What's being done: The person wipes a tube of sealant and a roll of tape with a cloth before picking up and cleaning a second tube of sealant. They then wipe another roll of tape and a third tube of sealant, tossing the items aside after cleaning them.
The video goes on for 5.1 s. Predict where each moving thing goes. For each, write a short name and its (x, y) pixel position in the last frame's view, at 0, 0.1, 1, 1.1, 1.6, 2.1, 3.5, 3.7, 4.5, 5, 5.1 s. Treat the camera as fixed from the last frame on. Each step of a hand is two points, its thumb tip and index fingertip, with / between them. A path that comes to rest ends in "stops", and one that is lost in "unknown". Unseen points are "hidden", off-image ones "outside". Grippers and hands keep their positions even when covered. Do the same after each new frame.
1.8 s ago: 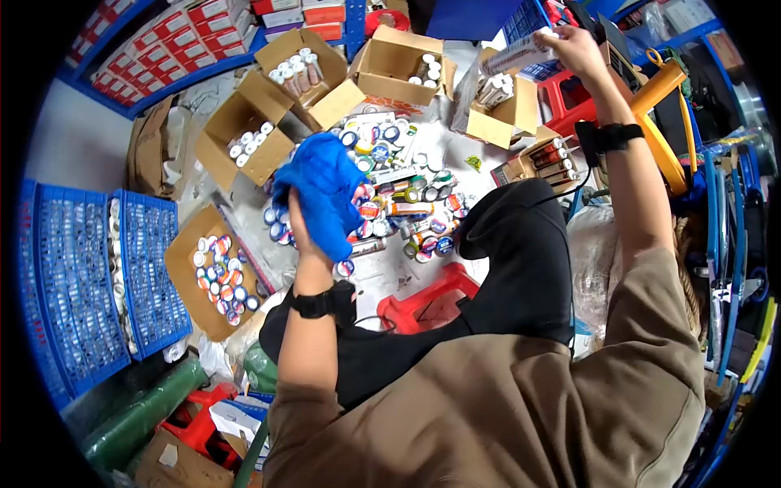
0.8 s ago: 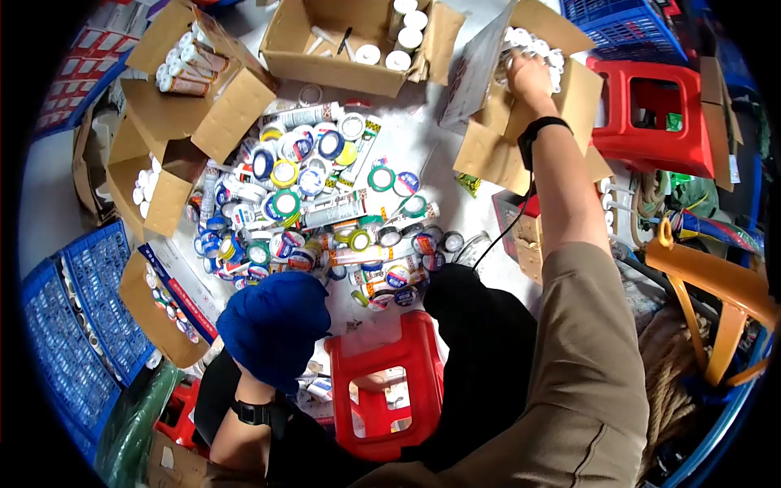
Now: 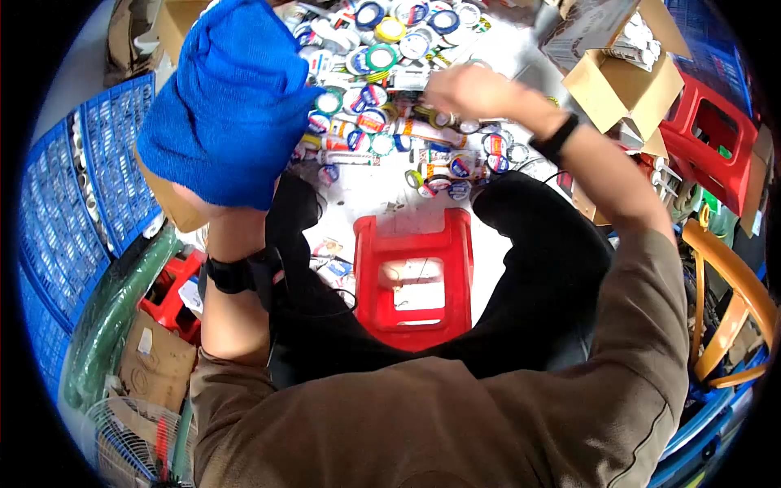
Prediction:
blue cloth: (229, 107) (205, 129) (135, 202) (149, 188) (150, 258) (140, 345) (266, 333) (257, 274) (193, 186) (152, 242) (152, 243)
white plastic nozzle: hidden hidden (304, 133) (245, 131) (177, 217) (125, 341) (258, 307) (548, 77) hidden hidden hidden
left hand: (285, 104)/(240, 52) (255, 140)/(210, 95) (113, 245)/(119, 186) (136, 231)/(147, 181) (117, 244)/(126, 231) (124, 356)/(110, 313) (230, 320)/(247, 278) (219, 236)/(244, 208) (228, 213)/(208, 184) (164, 239)/(147, 221) (166, 244)/(151, 225)
right hand: (438, 103)/(435, 95) (406, 155)/(401, 150) (310, 147)/(313, 145) (247, 135)/(248, 126) (211, 305)/(207, 286) (180, 377)/(170, 375) (260, 307)/(280, 293) (593, 99)/(575, 102) (415, 182)/(419, 176) (411, 196)/(418, 199) (410, 194)/(416, 195)

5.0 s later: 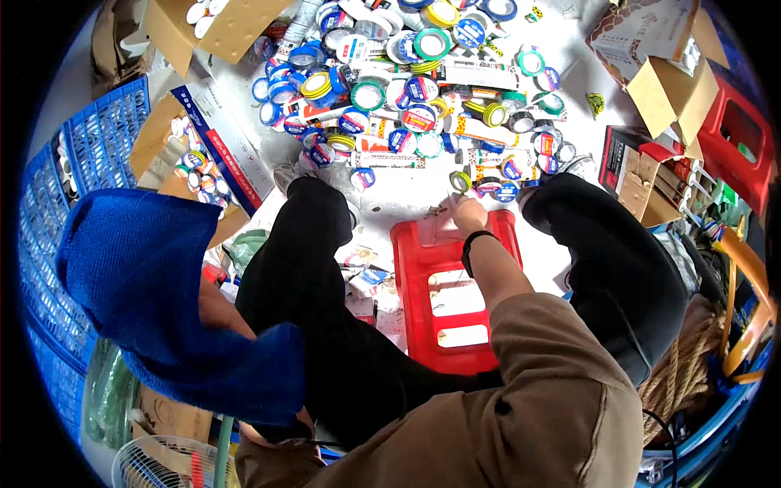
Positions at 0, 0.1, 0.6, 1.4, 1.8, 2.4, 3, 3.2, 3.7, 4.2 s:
blue cloth: (165, 299) (165, 299) (196, 282) hidden (649, 440) (629, 414) (736, 267) (765, 270) (756, 227) (765, 243)
white plastic nozzle: hidden (442, 207) (415, 95) (603, 121) (625, 216) hidden hidden hidden (648, 60) (648, 60)
left hand: (180, 294)/(153, 269) (184, 301)/(159, 273) (129, 313)/(127, 247) unknown
right hand: (457, 200)/(463, 203) (455, 198)/(460, 199) (427, 139)/(430, 134) (660, 477)/(669, 473) (700, 435)/(709, 426) (759, 208)/(747, 186) unknown

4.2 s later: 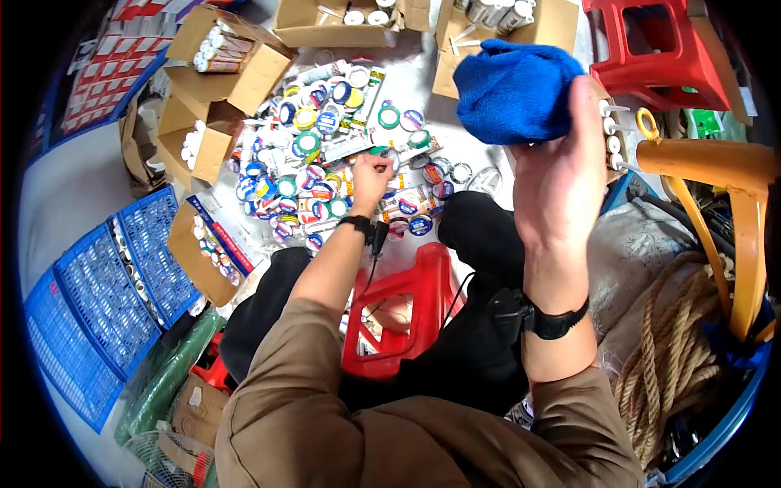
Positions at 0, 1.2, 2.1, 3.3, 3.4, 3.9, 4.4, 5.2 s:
blue cloth: (515, 93) (373, 274) (293, 305) (231, 449) (226, 445) (169, 324) (199, 237) (164, 280)
tape roll with blue and red label: (381, 167) (354, 273) (171, 324) hidden hidden hidden hidden hidden
yellow tape roll: hidden hidden hidden hidden hidden hidden (400, 206) (155, 247)
left hand: (389, 166)/(386, 160) (383, 325)/(328, 210) (161, 335)/(173, 321) (214, 439)/(216, 427) (222, 442)/(224, 424) (144, 307)/(134, 300) (174, 238)/(178, 225) (161, 287)/(147, 245)
right hand: (583, 82)/(546, 65) (379, 212)/(322, 188) (237, 275)/(236, 255) (203, 462)/(195, 455) (196, 465)/(189, 457) (221, 346)/(201, 329) (393, 215)/(415, 185) (173, 253)/(154, 224)

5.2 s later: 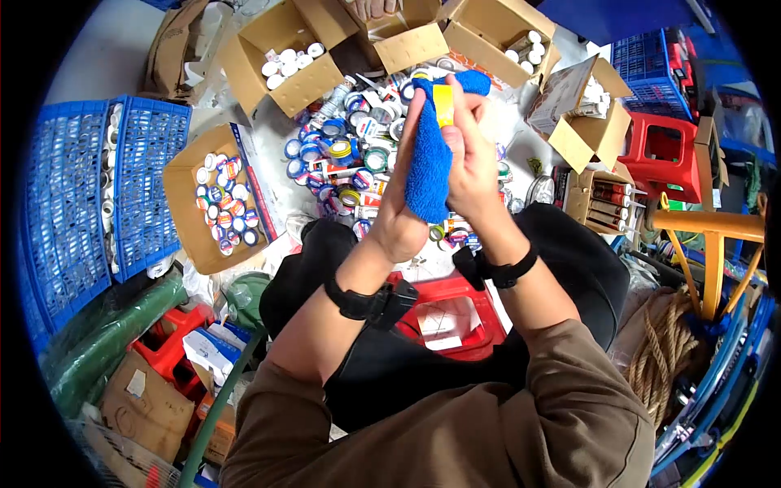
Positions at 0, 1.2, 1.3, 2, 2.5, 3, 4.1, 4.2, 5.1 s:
blue cloth: (430, 152) (374, 232) (378, 232) (203, 191) (176, 203) (259, 150) (375, 110) (367, 112) (360, 135)
yellow tape roll: (443, 105) (386, 249) (390, 229) hidden hidden hidden hidden hidden hidden
black tape roll: hidden hidden hidden hidden hidden hidden (445, 234) (441, 235) (380, 153)
left hand: (430, 158)/(417, 92) (355, 176)/(389, 173) (356, 180)/(383, 158) (196, 190)/(190, 180) (158, 206)/(168, 190) (219, 145)/(254, 110) (350, 101)/(389, 110) (339, 105)/(372, 95) (354, 121)/(370, 101)
right hand: (432, 132)/(449, 82) (363, 301)/(366, 226) (363, 277)/(360, 202) (300, 193)/(308, 177) (331, 208)/(336, 198) (474, 226)/(488, 216) (446, 220)/(447, 222) (440, 221)/(441, 223) (366, 188)/(379, 129)

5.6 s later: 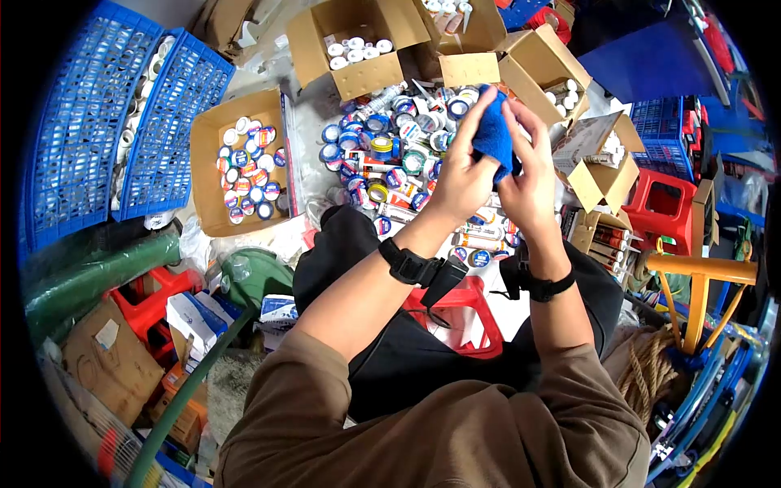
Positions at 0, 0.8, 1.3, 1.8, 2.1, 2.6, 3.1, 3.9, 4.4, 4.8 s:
blue cloth: (493, 134) (431, 124) (336, 117) (348, 123) (384, 123) (456, 125) (462, 126) (458, 127) (476, 129) (516, 181)
black tape roll: (506, 137) (448, 119) hidden hidden hidden hidden hidden hidden hidden hidden
sealant tube with orange and yellow pattern: (480, 242) (480, 242) (480, 242) (480, 242) (480, 242) (480, 242) (471, 242) (456, 242) (475, 225) (540, 166)
left hand: (498, 145)/(496, 91) (415, 100)/(429, 81) (312, 109)/(316, 95) (313, 98)/(331, 95) (348, 90)/(388, 88) (447, 97)/(462, 98) (456, 96)/(466, 101) (438, 100)/(457, 101) (473, 106)/(481, 109) (508, 182)/(521, 137)
right hand: (499, 149)/(511, 101) (435, 154)/(450, 103) (367, 160)/(380, 133) (396, 187)/(394, 181) (494, 226)/(503, 227) (482, 244)/(501, 243) (492, 238)/(503, 247) (478, 234)/(476, 240) (479, 220)/(487, 217) (522, 170)/(532, 155)

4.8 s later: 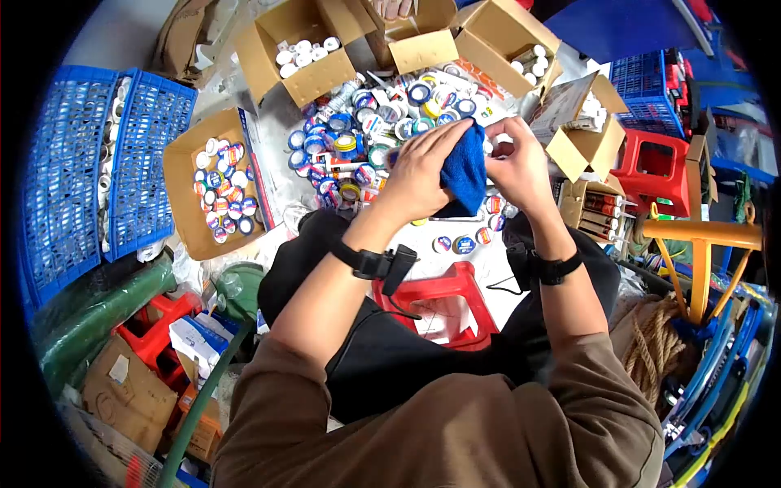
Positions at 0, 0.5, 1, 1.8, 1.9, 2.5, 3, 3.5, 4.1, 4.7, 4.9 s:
blue cloth: (466, 168) (460, 202) (461, 174) (344, 129) (356, 131) (416, 178) (436, 209) (415, 203) (395, 241) (410, 225) (416, 180)
sealant tube with orange and yellow pattern: (488, 149) (489, 239) (462, 197) (374, 185) (370, 174) (384, 134) (505, 188) (530, 173) (511, 242) (518, 207) (534, 173)
left hand: (458, 171)/(464, 118) (465, 229)/(469, 163) (471, 192)/(446, 131) (296, 103)/(335, 84) (319, 99)/(353, 86) (418, 155)/(415, 121) (442, 232)/(451, 149) (407, 193)/(423, 138) (429, 241)/(437, 162) (439, 223)/(451, 165) (433, 177)/(433, 129)
right hand: (472, 155)/(484, 135) (548, 229)/(556, 163) (492, 158)/(528, 134) (436, 219)/(451, 192) (423, 223)/(444, 195) (501, 167)/(493, 159) (600, 92)/(607, 54) (681, 105)/(655, 35) (702, 126)/(617, 29) (646, 91)/(595, 50) (619, 120)/(603, 91)

